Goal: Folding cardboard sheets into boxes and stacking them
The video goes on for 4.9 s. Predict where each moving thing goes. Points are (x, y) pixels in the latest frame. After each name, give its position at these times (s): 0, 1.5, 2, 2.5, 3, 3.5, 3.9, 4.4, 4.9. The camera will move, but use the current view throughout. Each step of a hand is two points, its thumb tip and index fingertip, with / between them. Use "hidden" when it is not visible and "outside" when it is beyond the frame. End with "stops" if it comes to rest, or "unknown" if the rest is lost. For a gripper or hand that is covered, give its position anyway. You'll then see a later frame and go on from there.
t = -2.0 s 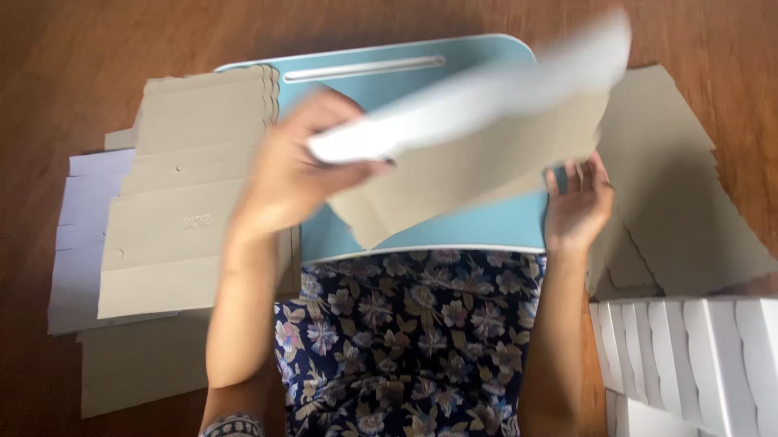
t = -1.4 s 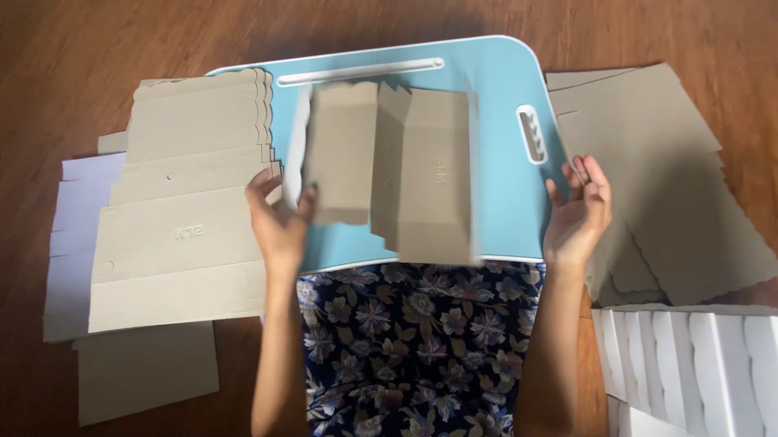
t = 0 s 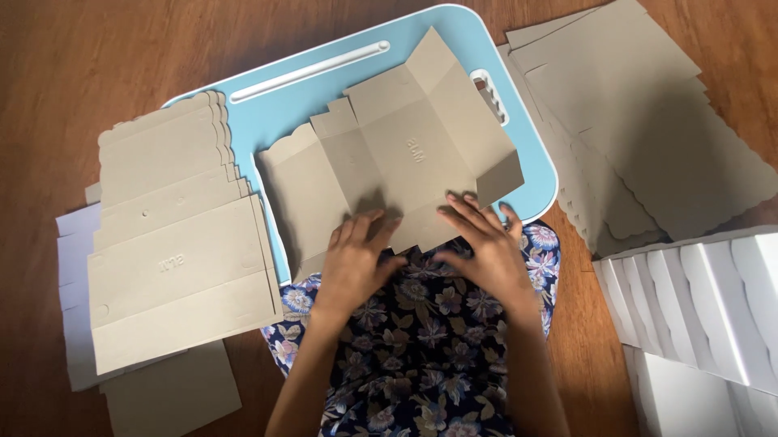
white and tan cardboard box blank: (387, 164) (387, 148) (386, 145) (410, 154) (417, 162) (424, 184) (408, 187) (419, 180) (420, 179)
left hand: (403, 261)/(399, 221) (320, 221)/(322, 218) (371, 238)/(342, 199) (366, 184)/(336, 140) (367, 168)/(343, 106) (371, 173)/(338, 105) (374, 121)/(345, 102) (381, 123)/(338, 91) (381, 125)/(336, 91)
right hand: (433, 255)/(437, 210) (418, 180)/(413, 137) (421, 177)/(411, 134) (417, 205)/(418, 161) (497, 144)/(490, 128) (516, 190)/(488, 157) (394, 239)/(409, 188) (490, 100)/(493, 99) (462, 58)/(432, 68)

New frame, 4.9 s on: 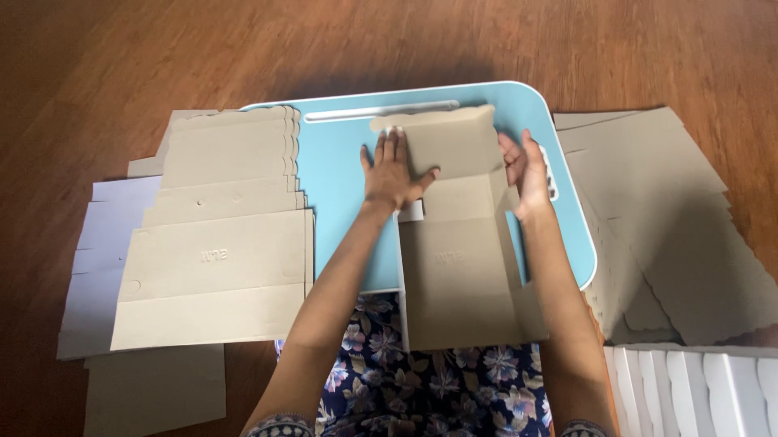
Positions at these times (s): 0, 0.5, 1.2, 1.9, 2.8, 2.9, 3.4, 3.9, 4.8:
white and tan cardboard box blank: (456, 228) (448, 231) (451, 228) (450, 218) (441, 218) (437, 215) (406, 213) (439, 230) (452, 234)
left hand: (438, 174)/(402, 133) (437, 177)/(402, 136) (426, 154)/(426, 114) (426, 236)/(436, 204) (475, 380)/(482, 358) (493, 359)/(488, 330) (399, 311)/(382, 300) (399, 324)/(435, 300) (393, 316)/(420, 304)
right hand: (526, 133)/(493, 134) (435, 154)/(457, 131) (469, 136)/(475, 108) (481, 233)/(490, 185) (541, 274)/(533, 253) (526, 275)/(507, 261) (467, 293)/(456, 296) (439, 309)/(433, 325) (425, 317)/(426, 322)

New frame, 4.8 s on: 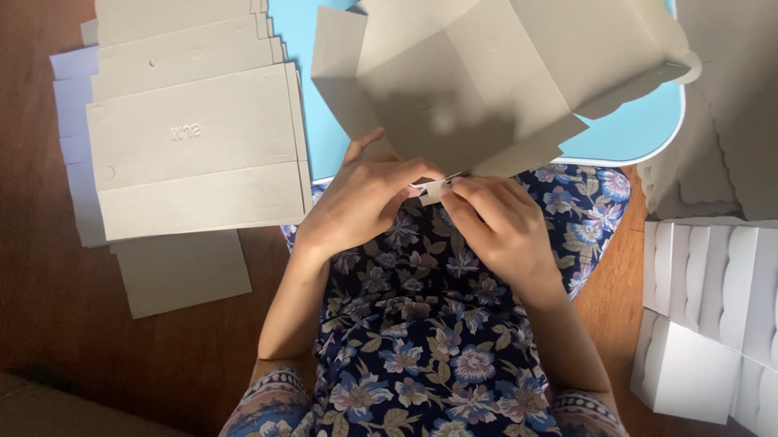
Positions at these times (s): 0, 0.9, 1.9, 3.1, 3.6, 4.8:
white and tan cardboard box blank: (486, 85) (493, 83) (498, 83) (510, 55) (508, 61) (514, 65)
left hand: (407, 195)/(441, 179) (435, 193)/(433, 187) (426, 189)/(429, 191) (514, 135)/(520, 121) (513, 125)/(520, 126) (489, 182)/(530, 150)
right hand: (447, 194)/(448, 200) (448, 181)/(443, 180) (512, 168)/(499, 172) (507, 150)/(492, 160) (501, 155)/(494, 163) (524, 159)/(517, 162)

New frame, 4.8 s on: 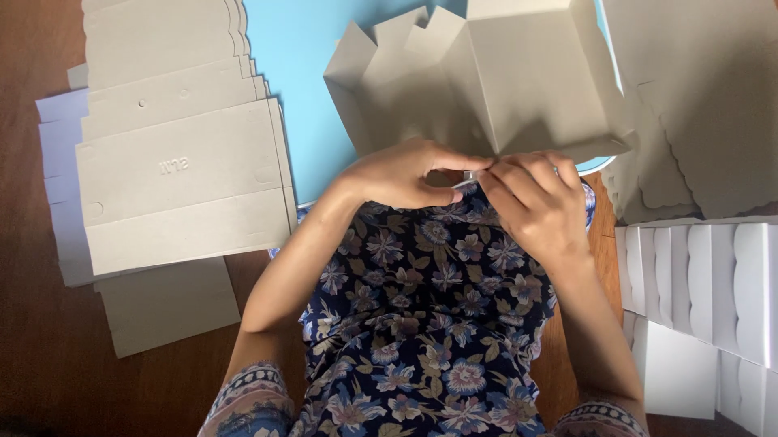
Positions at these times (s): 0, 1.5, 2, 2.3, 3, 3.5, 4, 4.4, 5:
white and tan cardboard box blank: (474, 91) (454, 119) (359, 131) (370, 134) (391, 122) (378, 121) (378, 116) (374, 118) (368, 117)
left hand: (458, 195)/(493, 165) (375, 199)/(397, 192) (409, 212)/(404, 215) (441, 256)/(440, 195) (446, 199)/(454, 177) (453, 164)/(499, 153) (458, 172)/(500, 159) (468, 198)/(502, 153) (459, 191)/(486, 158)
right hand: (488, 174)/(482, 176) (447, 246)/(445, 221) (428, 228)/(432, 200) (474, 205)/(473, 202) (485, 188)/(485, 193) (487, 178)/(485, 184) (478, 175)/(477, 184) (488, 171)/(484, 177) (487, 165)/(486, 168)

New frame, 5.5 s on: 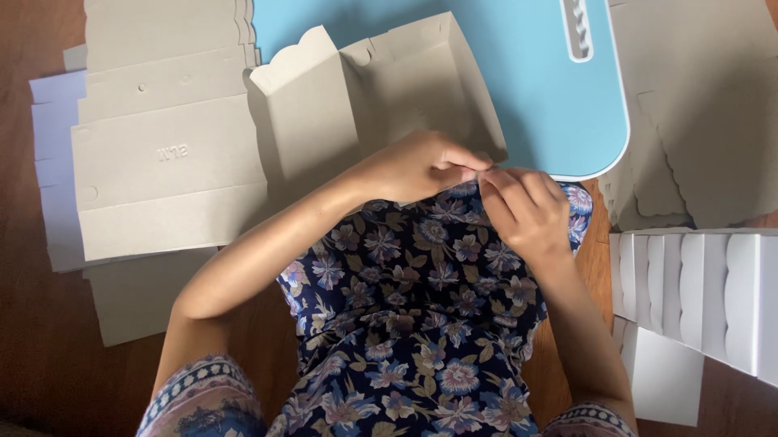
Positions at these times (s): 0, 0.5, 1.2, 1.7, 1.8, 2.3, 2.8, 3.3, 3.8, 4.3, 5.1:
white and tan cardboard box blank: (374, 115) (366, 119) (383, 90) (377, 103) (381, 102) (386, 102) (399, 95) (393, 93) (397, 92) (393, 94) (400, 77)
left hand: (477, 178)/(493, 164) (446, 179)/(466, 166) (379, 162)/(385, 156) (420, 160)/(417, 168) (426, 165)/(424, 172) (425, 166)/(431, 172) (423, 158)/(426, 158) (433, 156)/(435, 159) (433, 153)/(443, 156) (429, 151)/(440, 156) (359, 181)/(331, 161)
right hand: (487, 176)/(488, 186) (479, 163)/(485, 168) (429, 175)/(418, 168) (418, 182)/(420, 189) (423, 182)/(422, 190) (424, 171)/(427, 184) (430, 167)/(429, 183) (428, 171)/(428, 183) (429, 160)/(435, 171) (431, 154)/(438, 164) (418, 154)/(414, 155)

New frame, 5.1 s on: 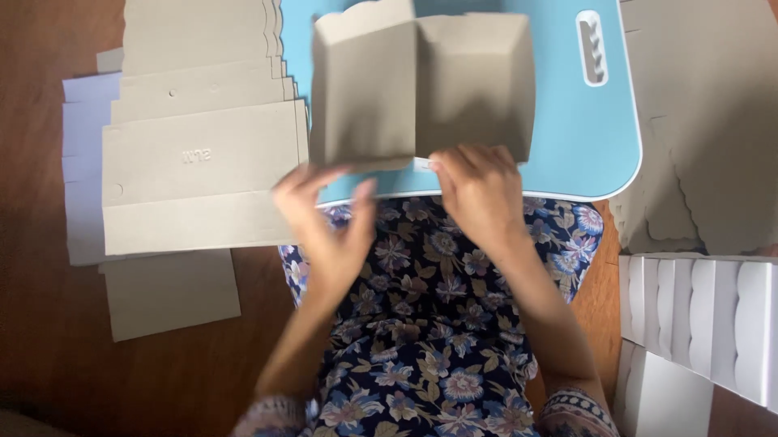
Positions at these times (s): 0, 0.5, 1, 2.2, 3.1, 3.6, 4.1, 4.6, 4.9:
white and tan cardboard box blank: (421, 90) (417, 105) (449, 109) (442, 113) (409, 117) (424, 113) (446, 94) (467, 82) (474, 92)
left hand: (377, 186)/(352, 166) (359, 108)/(325, 72) (373, 120)/(361, 47) (400, 217)/(398, 200) (449, 222)/(449, 208) (459, 215)/(457, 201) (450, 181)/(447, 168) (433, 154)/(424, 124) (429, 146)/(411, 112)
right hand: (434, 163)/(430, 164) (436, 148)/(445, 100) (513, 65)/(541, 13) (450, 190)/(443, 194) (490, 218)/(486, 222) (500, 207)/(497, 224) (469, 187)/(471, 180) (492, 189)/(506, 131) (473, 198)/(481, 139)

